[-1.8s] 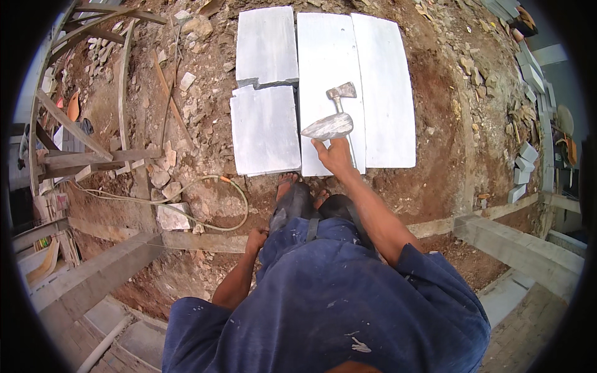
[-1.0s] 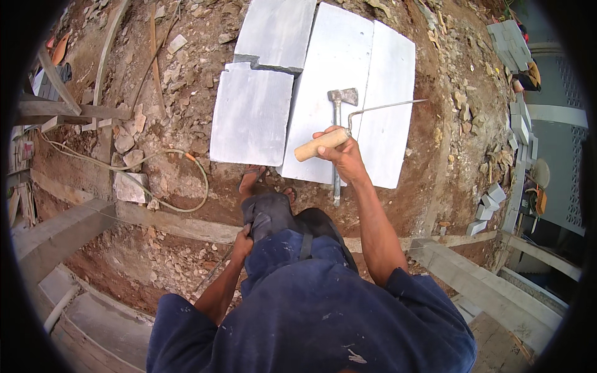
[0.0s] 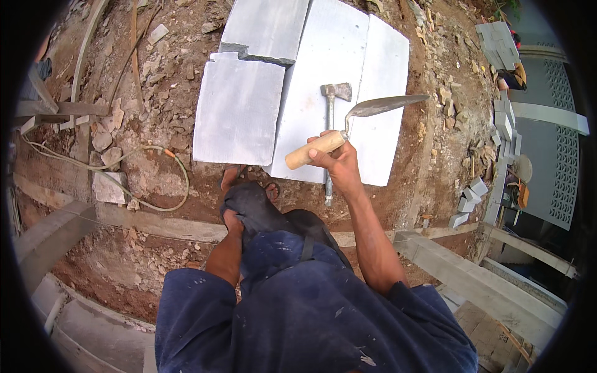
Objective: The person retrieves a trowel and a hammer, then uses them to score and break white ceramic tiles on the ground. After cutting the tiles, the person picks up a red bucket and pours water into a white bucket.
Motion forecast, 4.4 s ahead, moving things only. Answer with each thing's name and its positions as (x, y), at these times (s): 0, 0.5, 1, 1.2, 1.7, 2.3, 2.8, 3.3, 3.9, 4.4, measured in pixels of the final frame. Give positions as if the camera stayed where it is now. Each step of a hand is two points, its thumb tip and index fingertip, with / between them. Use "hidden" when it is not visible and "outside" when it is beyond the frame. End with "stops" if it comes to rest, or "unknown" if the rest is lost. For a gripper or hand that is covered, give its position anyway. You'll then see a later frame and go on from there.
wooden-handled masonry trowel: (353, 116) (344, 119) (331, 123) (325, 116) (326, 113) (337, 116) (322, 104) (325, 100) (330, 102) (324, 88)
left hand: (234, 204)/(236, 198) (226, 204)/(225, 208) (200, 195)/(198, 194) (222, 158)/(221, 157) (314, 122)/(315, 122) (324, 127)/(325, 125) (320, 115)/(319, 115) (323, 113)/(320, 113) (324, 111)/(323, 112) (320, 113)/(318, 112)
right hand: (312, 150)/(318, 137) (302, 156)/(311, 142) (300, 150)/(310, 136) (298, 139)/(309, 126) (300, 136)/(315, 124) (300, 136)/(316, 126) (292, 131)/(308, 120) (290, 128)/(309, 117) (294, 127)/(314, 120) (290, 122)/(308, 115)

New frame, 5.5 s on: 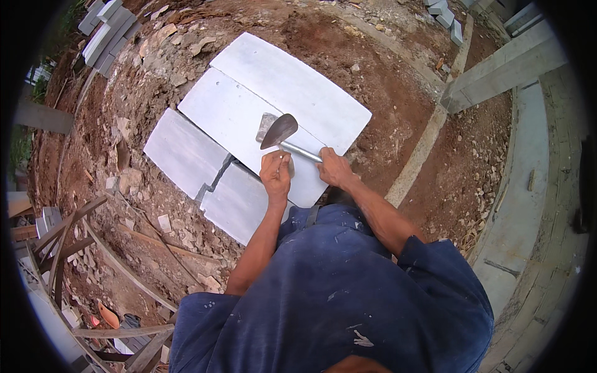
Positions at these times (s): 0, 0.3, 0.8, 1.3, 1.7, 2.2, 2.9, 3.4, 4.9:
wooden-handled masonry trowel: (279, 137) (279, 134) (298, 131) (306, 134) (309, 135) (309, 134) (309, 137) (312, 130) (310, 130)
metal-handled hatchet hammer: (295, 149) (335, 143) (373, 160) (334, 159) (330, 163) (337, 159) (331, 161) (346, 158) (426, 164)
left hand: (289, 156)/(290, 154) (290, 155)/(290, 153) (302, 153)/(300, 151) (305, 154)/(304, 152) (307, 158)/(304, 152) (307, 155)/(309, 152) (312, 161)/(304, 151) (314, 149)/(306, 155) (309, 148)/(304, 156)
right hand: (319, 166)/(325, 160) (359, 175)/(367, 173) (354, 178)/(356, 174) (340, 173)/(346, 174) (340, 174)/(352, 177) (342, 175)/(351, 176) (341, 176)/(351, 178) (345, 175)/(351, 181) (403, 189)/(377, 178)

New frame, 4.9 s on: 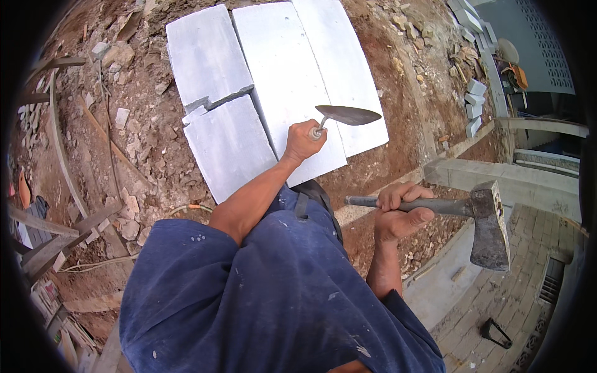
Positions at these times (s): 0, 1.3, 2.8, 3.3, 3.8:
metal-handled hatchet hammer: (452, 208) (336, 157) (418, 200) (373, 169) (360, 163)
right hand: (430, 216)/(402, 195) (334, 179)/(337, 192) (377, 187)/(363, 191) (354, 179)/(350, 185) (348, 177)/(346, 182)

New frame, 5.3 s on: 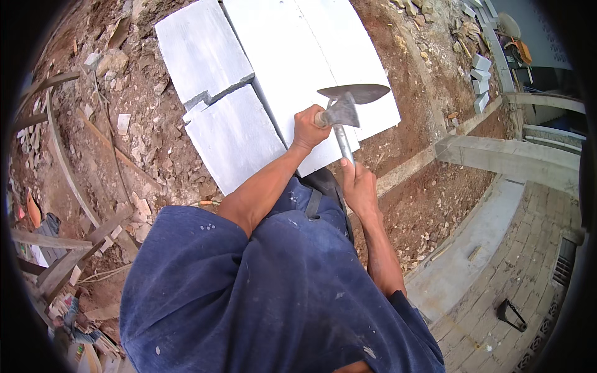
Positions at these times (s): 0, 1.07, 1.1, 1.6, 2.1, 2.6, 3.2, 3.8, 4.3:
wooden-handled masonry trowel: (345, 93) (343, 104) (344, 102) (349, 102) (339, 106) (343, 101) (339, 101) (339, 102) (284, 58)
metal-handled hatchet hammer: (341, 133) (387, 154) (345, 140) (341, 141) (320, 160) (349, 143) (363, 151) (388, 155) (318, 98)
left hand: (329, 106)/(321, 110) (333, 118)/(326, 117) (333, 119)/(327, 118) (332, 121)/(324, 122) (332, 111)/(325, 111) (333, 114)/(325, 114) (331, 112)/(322, 113) (330, 116)/(322, 116) (294, 106)/(287, 93)
right hand: (364, 171)/(359, 176) (381, 168)/(365, 175) (363, 159)/(358, 171) (344, 166)/(349, 176) (331, 177)/(339, 187) (357, 156)/(355, 169) (360, 165)/(360, 182) (378, 172)/(368, 185) (324, 114)/(330, 115)

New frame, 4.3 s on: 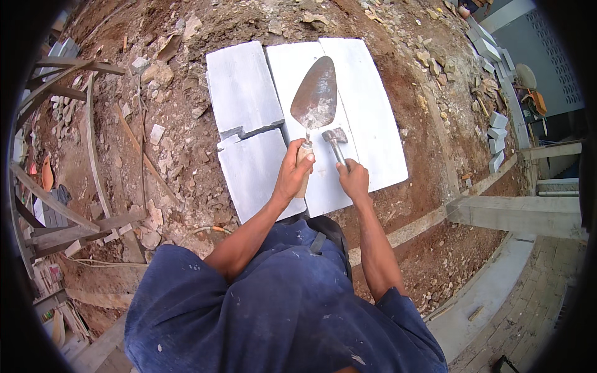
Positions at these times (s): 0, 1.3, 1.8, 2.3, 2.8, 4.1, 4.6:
wooden-handled masonry trowel: (312, 112) (302, 132) (307, 139) (324, 151) (310, 154) (313, 144) (322, 150)
metal-handled hatchet hammer: (338, 151) (343, 163) (343, 163) (343, 163) (343, 163) (361, 157) (345, 168)
left hand: (314, 155)/(310, 143) (302, 110)/(302, 103) (307, 117)/(305, 111) (331, 146)/(324, 137) (311, 145)/(307, 140) (314, 131)/(306, 98) (328, 131)/(311, 98)
right hand: (340, 166)/(346, 168) (295, 210)/(307, 206) (298, 214)/(309, 211) (319, 211)/(323, 204) (329, 187)/(336, 164) (361, 178)/(355, 170) (352, 187)/(348, 165)

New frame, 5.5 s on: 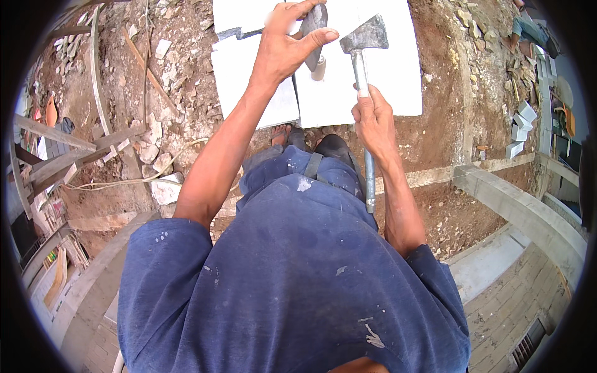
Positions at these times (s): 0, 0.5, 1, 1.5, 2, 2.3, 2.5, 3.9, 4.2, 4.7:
wooden-handled masonry trowel: (315, 42) (318, 50) (325, 49) (324, 52) (302, 59) (243, 69) (229, 102) (215, 131) (179, 139) hidden
metal-handled hatchet hammer: (360, 67) (357, 63) (348, 73) (334, 82) (361, 65) (338, 39) (329, 44) hidden hidden hidden
left hand: (332, 35)/(317, 2) (335, 46)/(316, 19) (345, 55)/(323, 25) (345, 56)/(322, 25) (304, 40)/(295, 21) (213, 67)/(219, 61) (190, 110)/(196, 101) (222, 240)/(223, 239) (248, 245)/(246, 242) (171, 242)/(172, 239)
right hand: (358, 90)/(354, 91) (354, 89)/(352, 77) (350, 97)/(348, 91) (340, 95)/(343, 99) (358, 86)/(353, 91) (342, 56)/(346, 55) (299, 86)/(299, 75) (231, 141)/(236, 133) (195, 144)/(199, 135) (162, 133)/(165, 130)

